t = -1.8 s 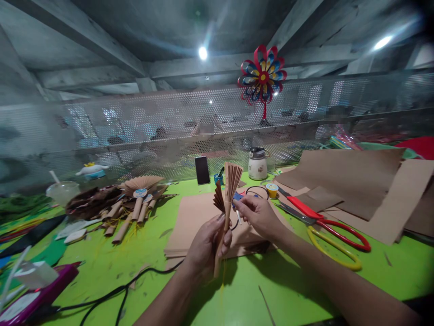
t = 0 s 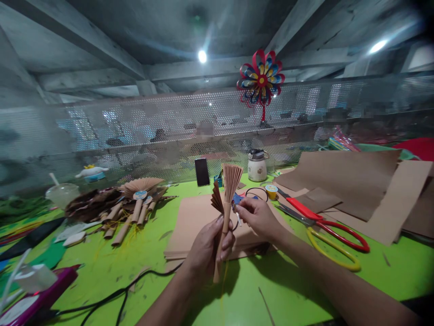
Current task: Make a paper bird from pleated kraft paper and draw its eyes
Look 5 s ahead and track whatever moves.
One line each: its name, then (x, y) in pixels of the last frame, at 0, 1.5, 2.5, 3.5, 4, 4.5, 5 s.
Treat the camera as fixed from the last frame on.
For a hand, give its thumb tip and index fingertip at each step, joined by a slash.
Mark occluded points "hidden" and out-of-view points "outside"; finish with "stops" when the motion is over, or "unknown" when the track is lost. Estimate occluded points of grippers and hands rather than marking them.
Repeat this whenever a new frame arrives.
kraft paper bird body with pleated tail: (226, 220) (236, 225) (236, 221) (219, 213) (218, 215) (218, 216) (214, 214)
left hand: (224, 217)/(233, 228) (231, 226)/(245, 238) (241, 223)/(244, 228) (225, 214)/(228, 217) (222, 214)/(226, 217) (222, 216)/(227, 218) (220, 212)/(224, 214)
right hand: (236, 207)/(240, 216) (241, 199)/(239, 203) (239, 198)/(238, 205) (252, 221)/(252, 224) (260, 213)/(257, 217) (244, 207)/(242, 203) (246, 205)/(243, 201)

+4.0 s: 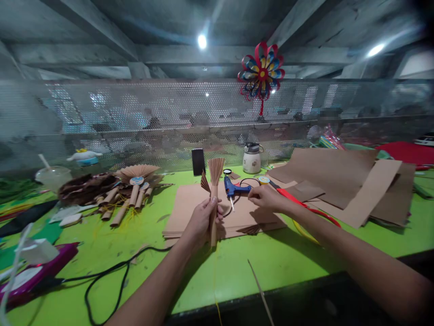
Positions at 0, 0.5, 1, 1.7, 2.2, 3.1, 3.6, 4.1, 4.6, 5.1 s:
blue hot glue gun: (233, 188) (229, 186) (230, 187) (239, 173) (242, 174) (243, 177) (244, 177) (244, 179) stops
right hand: (252, 199)/(249, 203) (238, 195)/(236, 192) (240, 194)/(237, 190) (250, 180)/(243, 191) (249, 183)/(246, 195) (250, 184)/(247, 195) (250, 182)/(247, 193) (249, 185)/(248, 197) (250, 185)/(249, 197) (248, 185)/(246, 198)

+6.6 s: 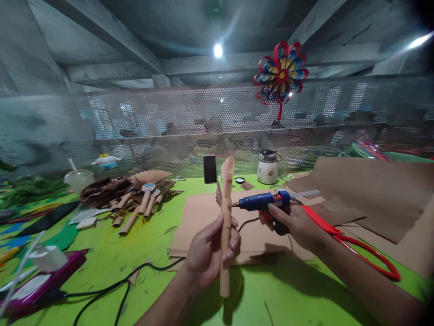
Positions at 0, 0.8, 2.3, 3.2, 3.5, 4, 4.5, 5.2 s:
kraft paper bird body with pleated tail: (226, 222) (215, 211) (229, 219) (234, 225) (235, 226) (237, 230) stops
pleated kraft paper wing: (264, 258) (264, 258) (256, 201) (260, 214) (260, 220) (261, 222) (262, 220) (254, 205)
blue hot glue gun: (267, 202) (252, 192) (236, 200) stops
left hand: (223, 216)/(236, 226) (215, 210)/(224, 215) (228, 218)/(239, 224) (231, 221)/(243, 229) (232, 222)/(243, 230) (234, 224)/(246, 232) stops
right hand: (267, 207)/(264, 222) (253, 199)/(250, 190) (249, 215)/(246, 209) (245, 225)/(248, 222) (245, 228)/(245, 225) (245, 225)/(244, 226) (246, 222)/(245, 222) (245, 217)/(248, 214)

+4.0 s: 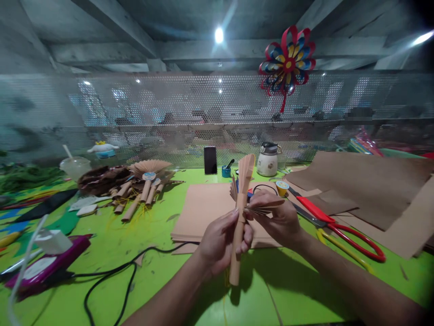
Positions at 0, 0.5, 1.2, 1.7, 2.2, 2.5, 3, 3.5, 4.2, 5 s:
pleated kraft paper wing: (264, 208) (265, 206) (258, 193) (255, 188) (260, 190) (263, 192) stops
right hand: (249, 211)/(249, 211) (250, 208)/(250, 208) (248, 204)/(251, 201) (246, 204)/(256, 197) unknown

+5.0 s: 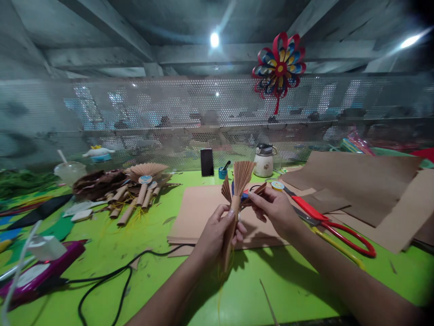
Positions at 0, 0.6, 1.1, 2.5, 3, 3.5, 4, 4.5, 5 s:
pleated kraft paper wing: (256, 195) (255, 198) (254, 200) (251, 206) (248, 217) (249, 215) (251, 203) (254, 200) (255, 203)
left hand: (236, 210)/(237, 216) (239, 211)/(238, 209) (244, 218)/(239, 212) (231, 216)/(230, 219) (230, 217)/(229, 219) (231, 215)/(230, 219) (231, 217)/(232, 214) (227, 212)/(236, 211) (229, 211)/(239, 213)
right hand: (250, 193)/(250, 199) (249, 196)/(249, 203) (247, 197)/(249, 205) (240, 209)/(243, 216) (236, 220)/(236, 224) (237, 218)/(237, 225) (242, 206)/(244, 212) (248, 201)/(244, 209) (241, 208)/(241, 210)

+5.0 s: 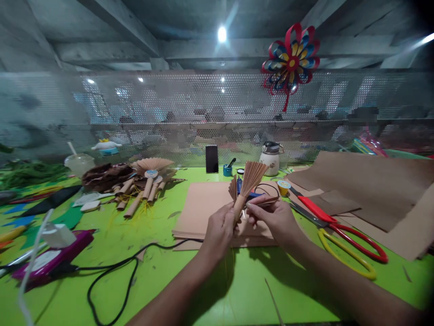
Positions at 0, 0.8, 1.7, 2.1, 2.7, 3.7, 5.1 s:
pleated kraft paper wing: (262, 201) (262, 203) (255, 195) (255, 191) (257, 195) stops
left hand: (235, 208)/(245, 210) (240, 209)/(247, 210) (240, 205)/(241, 201) (239, 206)/(239, 207) (245, 209)/(244, 212) (247, 212)/(244, 217) (247, 213)/(244, 219)
right hand: (248, 206)/(248, 207) (247, 205)/(246, 208) (245, 209)/(245, 199) (246, 206)/(243, 205) (255, 203)/(250, 204) (256, 206)/(252, 212) (256, 207)/(253, 214)

